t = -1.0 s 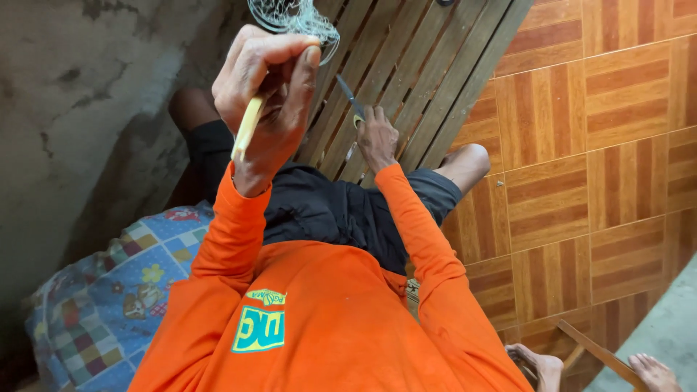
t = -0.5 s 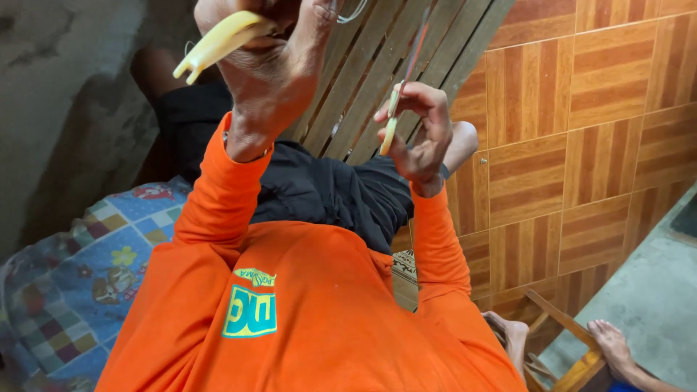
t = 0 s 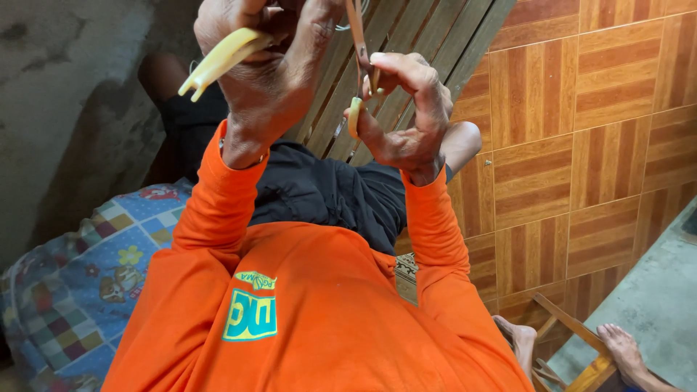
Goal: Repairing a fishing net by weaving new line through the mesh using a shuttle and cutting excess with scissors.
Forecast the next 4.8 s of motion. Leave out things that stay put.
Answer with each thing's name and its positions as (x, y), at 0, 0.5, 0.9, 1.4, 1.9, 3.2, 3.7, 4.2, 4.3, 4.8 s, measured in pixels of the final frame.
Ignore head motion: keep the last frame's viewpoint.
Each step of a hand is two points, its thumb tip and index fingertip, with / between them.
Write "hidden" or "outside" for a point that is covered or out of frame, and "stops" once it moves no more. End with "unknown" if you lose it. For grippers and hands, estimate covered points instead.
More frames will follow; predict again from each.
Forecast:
scissors with yellow handles: (362, 60) (363, 50) (363, 51) (355, 37) (345, 47) (339, 47) stops
yellow netting shuttle: (233, 50) (231, 56) (222, 52) (229, 34) (228, 35) (315, 85) (337, 94) (379, 71) (383, 67) (392, 47)
nylon fishing net: (345, 20) (344, 27) (340, 25) hidden hidden hidden hidden hidden outside outside
left hand: outside/(302, 21) (308, 26)/outside outside/(287, 39) outside/(296, 3) outside outside unknown
right hand: (353, 102)/(377, 66) (352, 91)/(376, 52) (353, 84)/(375, 57) (352, 53)/(363, 45) (343, 70)/(354, 49) (346, 71)/(335, 47) (340, 76)/(334, 53) (377, 81)/(388, 73) (379, 77)/(426, 47) (404, 50)/(403, 21)

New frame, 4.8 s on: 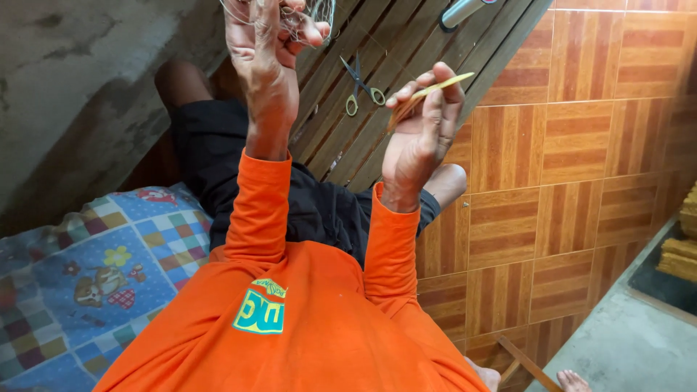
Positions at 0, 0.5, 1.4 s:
yellow netting shuttle: (426, 91) (429, 72) (333, 44)
nylon fishing net: (300, 16) (292, 27) (279, 33)
left hand: (270, 9)/outside (248, 25)/(254, 16) (249, 38)/(256, 30)
right hand: (436, 96)/(438, 72) (429, 85)/(424, 58) (346, 55)/(337, 45)

